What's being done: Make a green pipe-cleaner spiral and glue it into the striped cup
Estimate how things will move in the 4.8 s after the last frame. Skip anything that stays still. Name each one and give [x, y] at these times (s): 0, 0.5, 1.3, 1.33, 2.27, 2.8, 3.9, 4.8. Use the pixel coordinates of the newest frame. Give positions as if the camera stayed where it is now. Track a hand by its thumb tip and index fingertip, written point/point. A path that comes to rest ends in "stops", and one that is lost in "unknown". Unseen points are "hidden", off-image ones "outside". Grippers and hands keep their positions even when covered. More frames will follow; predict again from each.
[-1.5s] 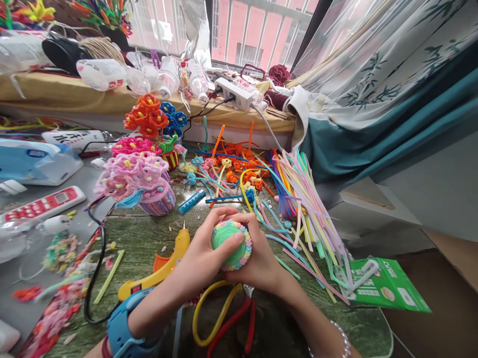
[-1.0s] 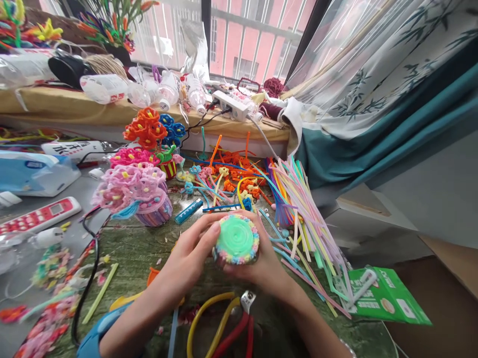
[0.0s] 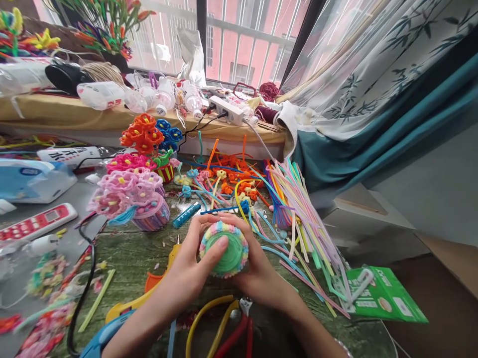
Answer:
striped pipe-cleaner cup with green spiral: [225, 249] [219, 246] [214, 236] [215, 236] [216, 237] [231, 238] [224, 252] [230, 246]
left hand: [225, 234]/[221, 227] [217, 227]/[214, 227] [207, 226]/[202, 220] [207, 226]/[202, 220] [205, 220]/[208, 222] [214, 223]/[223, 241] [225, 257]/[229, 226] [222, 234]/[221, 215]
right hand: [213, 275]/[222, 221] [216, 263]/[222, 219] [228, 251]/[225, 225] [228, 251]/[224, 225] [220, 253]/[234, 213] [218, 255]/[230, 216] [225, 279]/[217, 232] [211, 271]/[236, 223]

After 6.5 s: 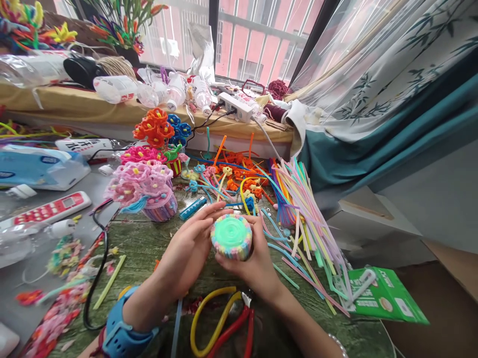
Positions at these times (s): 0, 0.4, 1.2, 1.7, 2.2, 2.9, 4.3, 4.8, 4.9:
striped pipe-cleaner cup with green spiral: [232, 238] [233, 236] [231, 235] [233, 224] [243, 223] [234, 223] [239, 229] stops
left hand: [221, 220]/[227, 206] [235, 234]/[231, 210] [219, 216]/[225, 213] [236, 241]/[229, 205] [230, 237]/[234, 206] [227, 227]/[231, 207] [214, 240]/[241, 212] [212, 240]/[240, 217] [213, 239]/[241, 216]
right hand: [215, 257]/[234, 223] [218, 259]/[234, 223] [217, 254]/[235, 219] [247, 229]/[243, 201] [229, 237]/[253, 208] [240, 233]/[244, 202] [229, 242]/[242, 203] stops

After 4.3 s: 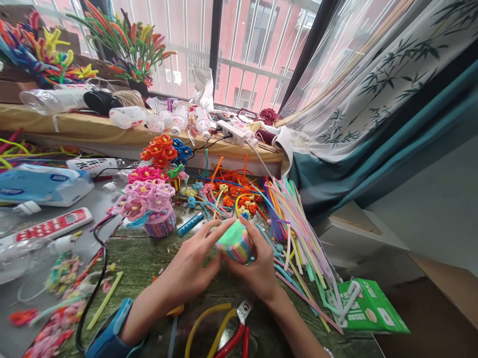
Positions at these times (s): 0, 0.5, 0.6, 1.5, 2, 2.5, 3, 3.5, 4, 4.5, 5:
striped pipe-cleaner cup with green spiral: [235, 243] [233, 242] [234, 241] [234, 243] [244, 249] [244, 254] [247, 258] [247, 260] [244, 259] [234, 254] [231, 257]
left hand: [212, 253]/[237, 226] [210, 254]/[236, 231] [211, 252]/[237, 229] [210, 256]/[238, 229] [228, 258]/[238, 225] [233, 268]/[241, 229] [237, 274]/[249, 237] [235, 275]/[249, 237] [237, 281]/[245, 237] [231, 259]/[230, 216] [228, 262]/[234, 222]
right hand: [226, 255]/[238, 218] [226, 257]/[236, 220] [227, 255]/[239, 219] [224, 262]/[237, 220] [251, 257]/[240, 229] [251, 256]/[230, 235] [254, 265]/[230, 238] [253, 270]/[232, 239] [256, 266]/[233, 238] [236, 265]/[238, 230] [229, 267]/[232, 234]

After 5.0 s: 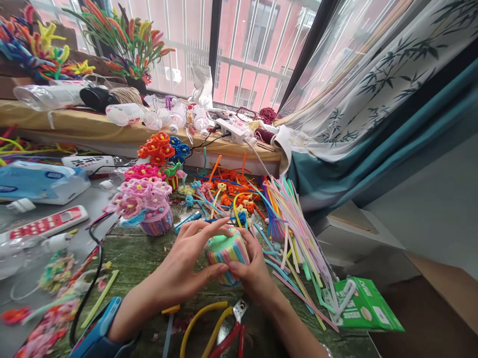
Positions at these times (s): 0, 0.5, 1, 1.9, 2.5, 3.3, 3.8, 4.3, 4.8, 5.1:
striped pipe-cleaner cup with green spiral: [227, 256] [226, 256] [226, 249] [214, 240] [211, 241] [213, 242] [218, 243] [218, 242] [218, 239] [223, 244]
left hand: [224, 261]/[230, 221] [223, 265]/[230, 222] [221, 248]/[216, 208] [209, 222]/[209, 212] [207, 220]/[211, 220] [210, 222]/[211, 220] [214, 230]/[213, 216] [204, 250]/[217, 224] [212, 230]/[212, 218] [220, 238]/[223, 225]
right hand: [225, 266]/[228, 233] [224, 268]/[227, 233] [218, 268]/[237, 230] [233, 241]/[220, 228] [215, 264]/[220, 232] [223, 248]/[223, 231] [220, 255]/[225, 226] [226, 259]/[228, 223] [231, 239]/[236, 222] [236, 236]/[237, 229]

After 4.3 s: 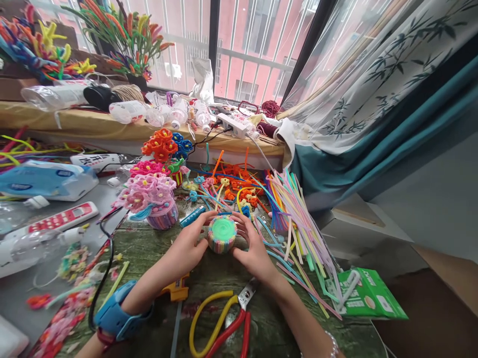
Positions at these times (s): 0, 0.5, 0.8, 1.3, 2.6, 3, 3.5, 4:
striped pipe-cleaner cup with green spiral: [222, 235] [222, 231] [227, 236] [223, 231] [227, 230] [229, 234] [232, 238] [224, 232]
left hand: [208, 242]/[220, 217] [216, 223]/[215, 212] [223, 230]/[226, 218] [219, 223]/[224, 213] [217, 246]/[224, 204] [211, 246]/[223, 205] [220, 249]/[230, 214] [223, 245]/[224, 205]
right hand: [230, 250]/[231, 216] [234, 231]/[239, 215] [239, 228]/[240, 222] [227, 249]/[236, 219] [241, 238]/[225, 218] [238, 231]/[229, 218] [237, 233]/[235, 217] [235, 236]/[240, 214]

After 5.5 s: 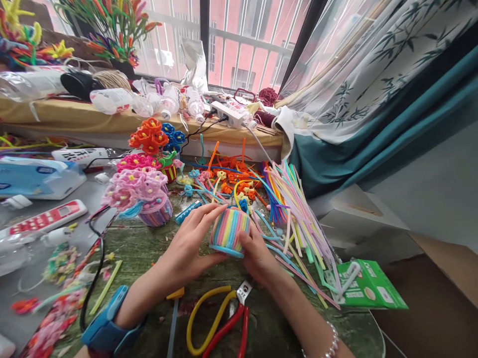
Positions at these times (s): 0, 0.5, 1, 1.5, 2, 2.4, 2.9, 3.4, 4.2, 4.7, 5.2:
striped pipe-cleaner cup with green spiral: [230, 232] [225, 230] [222, 235] [222, 235] [227, 226] [229, 226] [225, 225] stops
left hand: [226, 247]/[229, 210] [226, 237]/[221, 210] [222, 226]/[222, 214] [222, 232]/[220, 214] [215, 241]/[218, 210] [213, 237]/[221, 207] [210, 232]/[218, 211] [209, 231]/[216, 214] [209, 233]/[215, 222] [211, 222]/[212, 223] [210, 224]/[211, 224]
right hand: [238, 229]/[232, 211] [241, 218]/[218, 221] [237, 221]/[216, 231] [236, 223]/[220, 230] [236, 228]/[232, 209] [231, 235]/[239, 205] [226, 240]/[235, 208] [234, 242]/[237, 210] [222, 249]/[223, 214] [231, 230]/[220, 217] [233, 226]/[221, 211]

